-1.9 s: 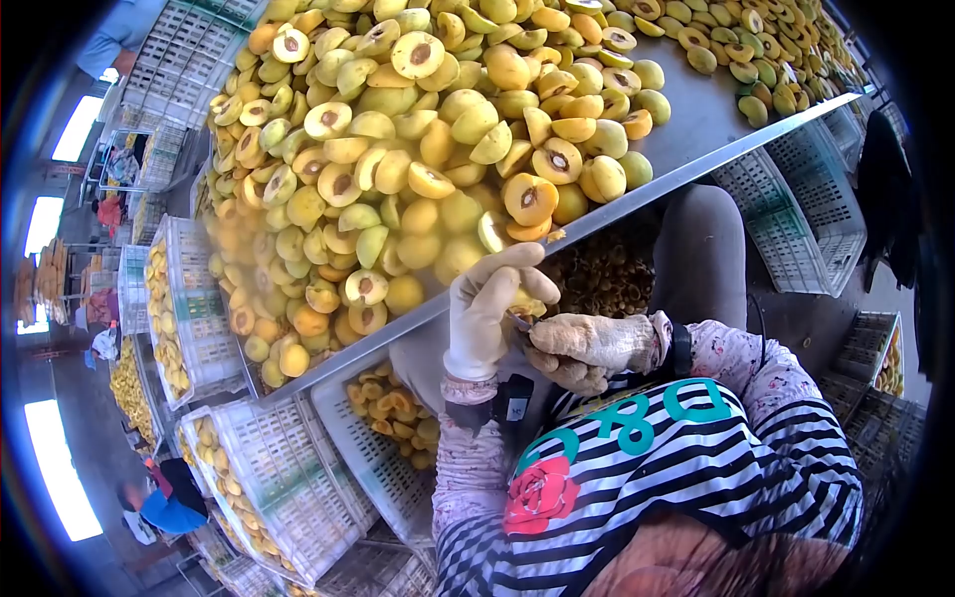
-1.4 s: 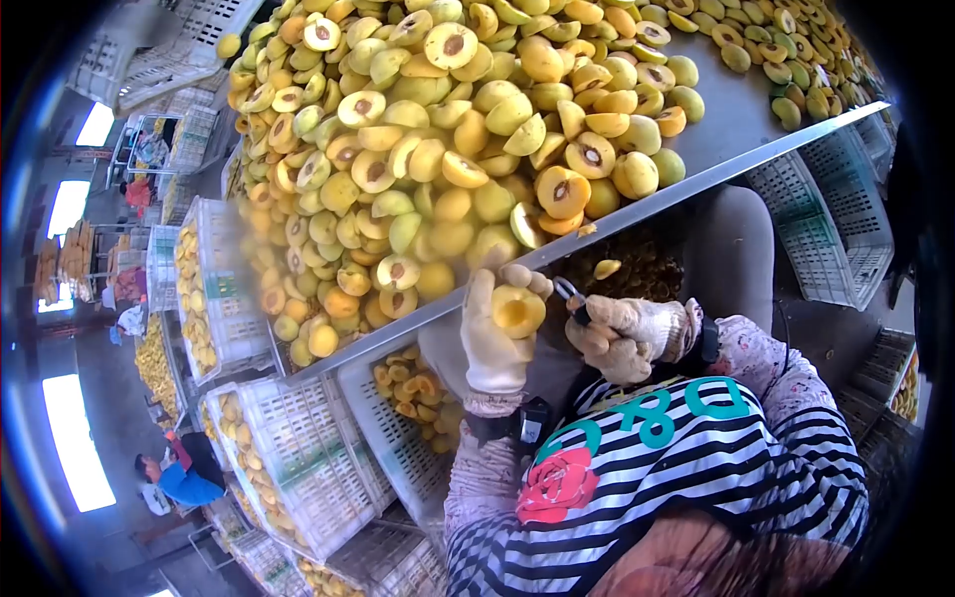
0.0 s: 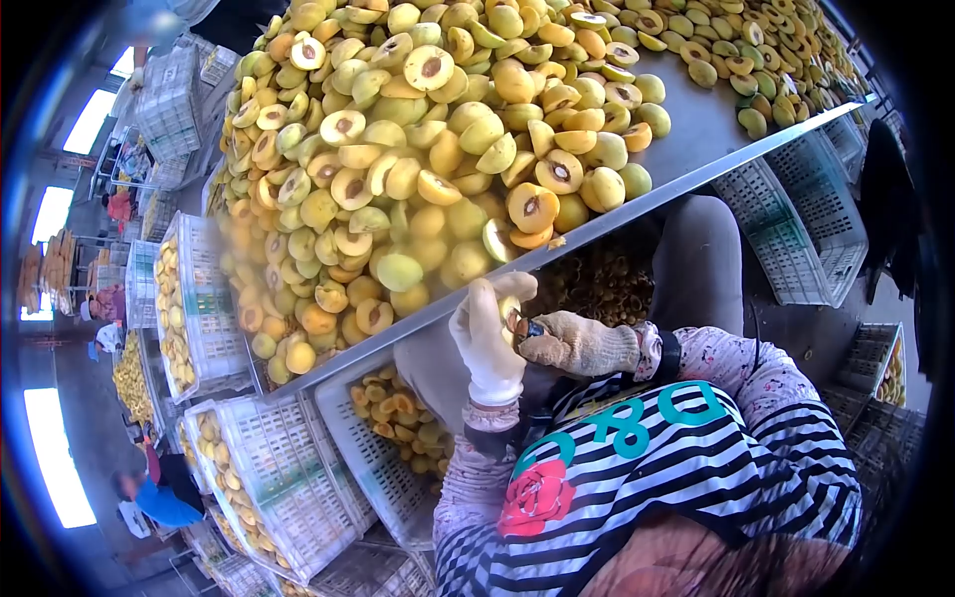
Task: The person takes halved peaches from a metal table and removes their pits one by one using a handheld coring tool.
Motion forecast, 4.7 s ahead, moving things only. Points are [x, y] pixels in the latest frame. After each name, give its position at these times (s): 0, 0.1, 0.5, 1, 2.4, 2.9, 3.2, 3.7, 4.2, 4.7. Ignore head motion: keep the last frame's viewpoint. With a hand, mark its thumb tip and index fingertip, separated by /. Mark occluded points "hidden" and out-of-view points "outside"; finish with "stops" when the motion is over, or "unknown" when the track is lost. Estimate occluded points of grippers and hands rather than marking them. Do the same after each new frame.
handheld coring tool: [533, 328] [537, 331] [537, 331] [542, 379] [560, 320] [519, 324] [537, 288] [549, 293] [544, 314] [544, 318]
yellow-green peach half: [398, 272] [398, 272] [398, 272] [398, 272] [403, 264] [490, 311] [502, 311] [524, 304] [515, 303] [532, 291]
left hand: [488, 276]/[528, 281] [511, 273]/[542, 280] [489, 265]/[512, 244] [480, 268]/[508, 253] [420, 274]/[400, 235] [455, 298]/[475, 269] [503, 325]/[494, 278] [519, 308]/[511, 270] [475, 283]/[490, 270] [493, 268]/[518, 262]
right hand: [521, 354]/[521, 357] [524, 353]/[523, 356] [550, 322]/[561, 367] [546, 401]/[556, 395] [561, 347]/[562, 340] [511, 337]/[519, 350] [527, 302]/[540, 330] [537, 313]/[541, 287] [535, 325]/[543, 352] [533, 335]/[536, 356]

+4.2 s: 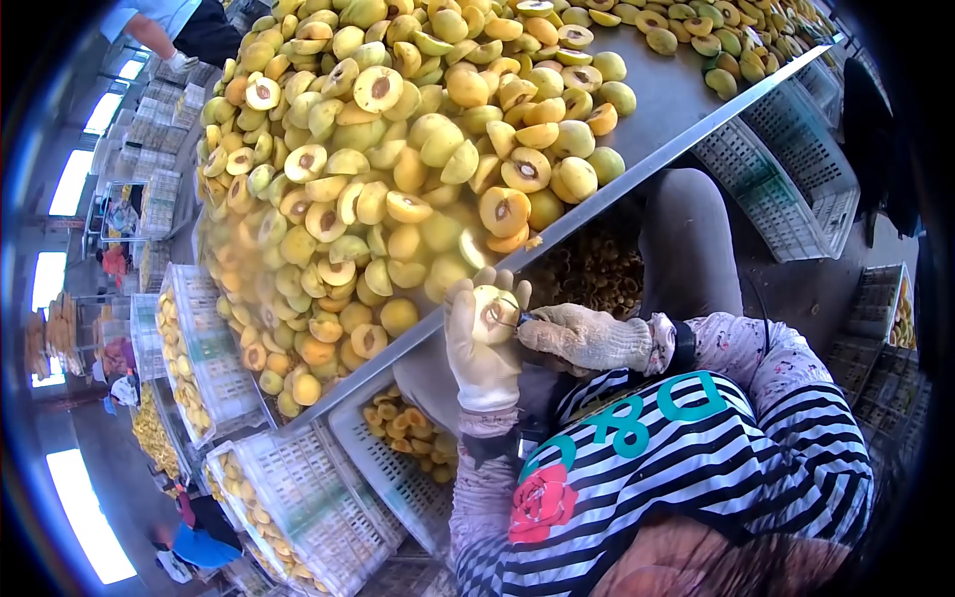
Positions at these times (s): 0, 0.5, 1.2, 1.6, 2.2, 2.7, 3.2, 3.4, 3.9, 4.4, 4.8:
handheld coring tool: [528, 318] [528, 322] [519, 325] [513, 339] [514, 331] [531, 321] [507, 344] [503, 333] [507, 335] [515, 345] [544, 368]
yellow-green peach half: [494, 313] [507, 300] [493, 311] [471, 324] [443, 342] hidden hidden hidden hidden hidden hidden
yellow peach half: [398, 315] [398, 315] [398, 315] [398, 315] [398, 315] [398, 308] [442, 332] [469, 326] [485, 321] [508, 323] [480, 299]
peach pit with yellow flesh: hidden hidden hidden hidden hidden hidden [447, 333] [475, 328] [486, 329] [507, 350] [523, 367]
left hand: [454, 298]/[468, 282] [465, 283]/[491, 271] [485, 290]/[504, 284] [494, 315]/[508, 310] [403, 322]/[434, 311] [412, 307]/[380, 302] [396, 343]/[432, 297] [416, 320]/[462, 289] [466, 297]/[486, 286] [495, 285]/[518, 262] [439, 270]/[465, 248]
right hand: [520, 331]/[534, 355] [517, 342]/[527, 360] [513, 350]/[525, 361] [508, 356]/[541, 370] [528, 326]/[550, 364] [543, 346]/[544, 325] [513, 363]/[513, 358] [500, 351]/[506, 349] [504, 351]/[528, 367] [516, 353]/[547, 383] [545, 388]/[557, 384]

